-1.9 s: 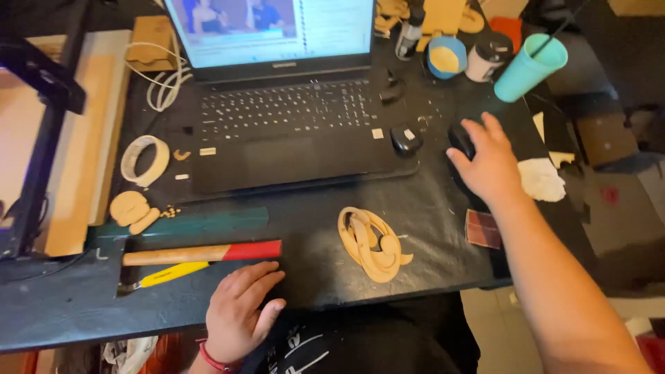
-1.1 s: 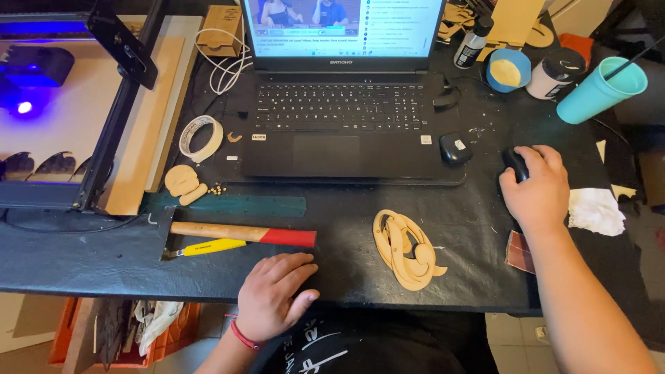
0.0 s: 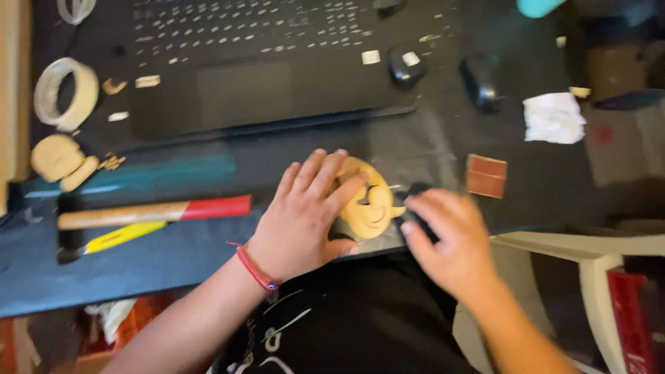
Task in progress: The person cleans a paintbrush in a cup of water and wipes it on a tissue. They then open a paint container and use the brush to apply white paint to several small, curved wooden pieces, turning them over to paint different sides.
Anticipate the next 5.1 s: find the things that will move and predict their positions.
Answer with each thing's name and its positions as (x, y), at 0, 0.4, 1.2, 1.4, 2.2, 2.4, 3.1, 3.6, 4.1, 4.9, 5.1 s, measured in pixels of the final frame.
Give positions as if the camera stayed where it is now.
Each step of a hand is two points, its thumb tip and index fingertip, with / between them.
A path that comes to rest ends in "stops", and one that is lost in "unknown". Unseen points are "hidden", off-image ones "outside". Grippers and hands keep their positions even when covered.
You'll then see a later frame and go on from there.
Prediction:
turquoise plastic cup: (539, 6) (539, 6) outside outside (517, 239) (516, 262) (491, 245) (492, 238) (496, 233) stops
black-handled paintbrush: hidden hidden outside outside (635, 222) (630, 260) (574, 259) (558, 277) (551, 278) (542, 282) (541, 279)
stack of curved wooden pieces: (364, 199) (382, 195) (390, 172) stops
left hand: (359, 254)/(364, 178) (386, 232)/(401, 171) (370, 257)/(369, 205) (344, 230)/(346, 211) (526, 256)/(535, 193) (520, 273)/(534, 217) (496, 264)/(501, 208) (497, 261)/(500, 206) (500, 259)/(501, 202) (498, 257)/(499, 198) (498, 260)/(498, 197)
right hand: (407, 222)/(409, 202) (471, 186)/(485, 161) outside outside/(574, 4) (556, 301)/(603, 274) (614, 275)/outside (542, 288)/(539, 258) (542, 289)/(547, 290) (536, 293)/(554, 297) (539, 301)/(554, 305) (537, 298)/(543, 308)

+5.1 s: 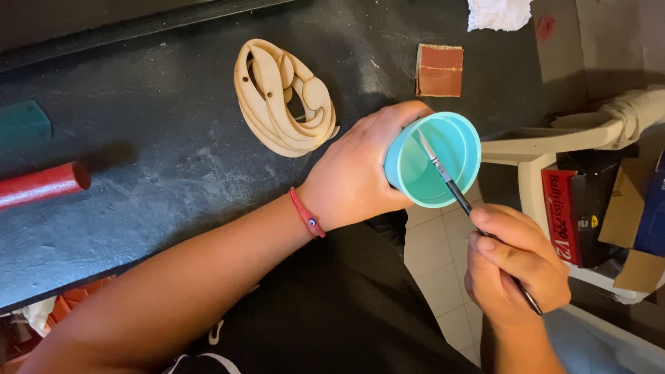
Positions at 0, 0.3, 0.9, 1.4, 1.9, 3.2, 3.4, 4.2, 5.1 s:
black-handled paintbrush: (479, 221) (486, 227) (474, 217) (481, 223) (494, 214) (510, 210) (506, 217) (514, 229) (514, 215)
right hand: (476, 233)/(482, 245) (483, 241)/(499, 251) (478, 227)/(478, 229) (477, 236)/(488, 223) (494, 224)/(491, 207) (499, 223)/(494, 193) (478, 219)/(482, 205) (489, 223)/(511, 232) (478, 196)/(510, 213)

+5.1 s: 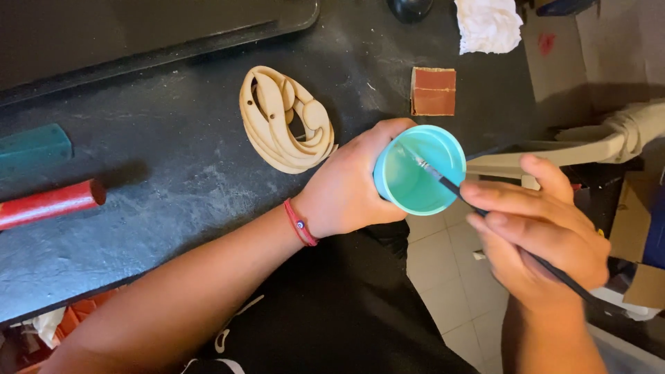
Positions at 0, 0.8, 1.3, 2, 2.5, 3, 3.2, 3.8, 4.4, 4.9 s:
turquoise plastic cup: (420, 170) (417, 172) (417, 173) (416, 173) (416, 174) (417, 173) (426, 175) (493, 169) outside outside
black-handled paintbrush: (499, 229) (477, 228) (478, 227) (475, 229) (470, 233) (480, 228) (521, 230) (528, 94) (550, 84) (521, 102)
left hand: (420, 208)/(417, 127) (418, 209)/(416, 130) (419, 210)/(416, 129) (417, 208)/(416, 131) (418, 210)/(415, 130) (419, 209)/(414, 129) (417, 211)/(418, 133) (444, 220)/(427, 132) outside outside
right hand: (465, 211)/(495, 227) (478, 219)/(495, 249) (477, 227)/(478, 234) (469, 220)/(465, 233) (461, 243)/(451, 238) (474, 226)/(471, 211) (527, 249)/(522, 238) (533, 95)/(519, 83) (556, 81)/(536, 95) (522, 106)/(510, 103)

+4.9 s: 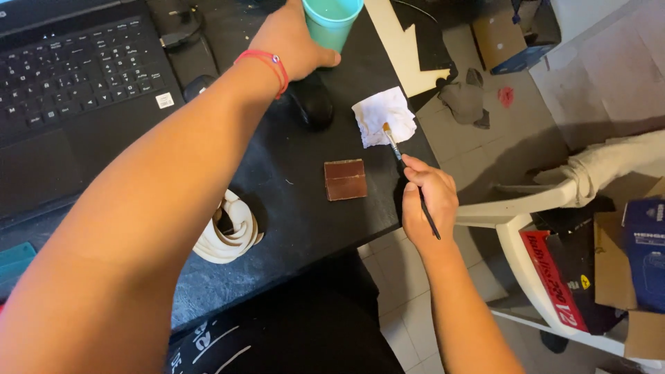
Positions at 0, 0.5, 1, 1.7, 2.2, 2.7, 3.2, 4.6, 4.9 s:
black-handled paintbrush: (412, 182) (410, 183) (411, 182) (412, 184) (410, 182) (409, 184) (408, 181) (437, 203) (422, 184)
white tissue: (384, 117) (394, 119) (403, 123) (402, 124) (400, 123) (400, 123) (396, 121) (399, 124) (397, 126)
left hand: (337, 59)/(308, 16) (378, 121)/(372, 91) (386, 125)/(394, 130) (360, 153)/(383, 134) (369, 145)/(397, 119) (371, 150)/(395, 126) (375, 116)/(393, 90) (372, 126)/(375, 132) (370, 141)/(362, 148)
right hand: (414, 185)/(405, 183) (410, 187)/(403, 183) (409, 181)/(400, 179) (410, 180)/(401, 177) (407, 178)/(401, 176) (404, 181)/(402, 174) (403, 182)/(401, 178) (432, 200)/(423, 192) (413, 174)/(404, 165)

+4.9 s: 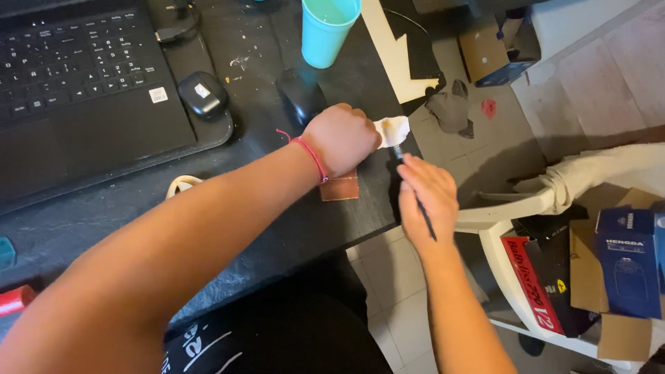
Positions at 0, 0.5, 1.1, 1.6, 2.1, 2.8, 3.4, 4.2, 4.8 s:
black-handled paintbrush: (415, 188) (417, 174) (418, 177) (423, 178) (442, 136) (416, 182) (450, 128) (450, 128) (451, 147)
left hand: (365, 145)/(357, 152) (363, 149)/(366, 152) (354, 157)/(368, 148) (375, 146)/(381, 140) (377, 149)/(382, 137) (376, 145)/(385, 134) (368, 155)/(385, 120) (377, 164)/(379, 142) (380, 137)/(377, 122)
right hand: (406, 179)/(398, 169) (413, 176)/(406, 163) (411, 180)/(405, 167) (417, 174)/(407, 168) (439, 140)/(424, 129) (411, 177)/(410, 172) (451, 121)/(442, 124) (447, 122)/(442, 125) (453, 142)/(446, 140)

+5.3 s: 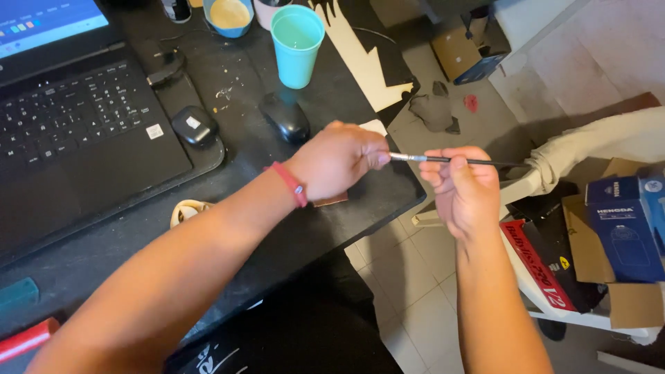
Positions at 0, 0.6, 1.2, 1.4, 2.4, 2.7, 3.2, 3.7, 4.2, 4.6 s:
black-handled paintbrush: (449, 160) (516, 250) (490, 361) (472, 342) outside outside outside outside (445, 276) (366, 124)
left hand: (388, 160)/(384, 164) (437, 254)/(425, 263) (409, 337)/(403, 333) (431, 373)/outside (417, 324)/(421, 320) outside/(409, 368) (288, 360)/(311, 299) outside (203, 358)/(151, 347) (222, 57)/(193, 81)
right hand: (459, 157)/(447, 153) (518, 229)/(457, 272) (493, 349)/(445, 344) (496, 301)/(457, 350) (495, 330)/(454, 335) outside/(433, 364) outside outside (404, 265)/(394, 276) (367, 155)/(371, 135)

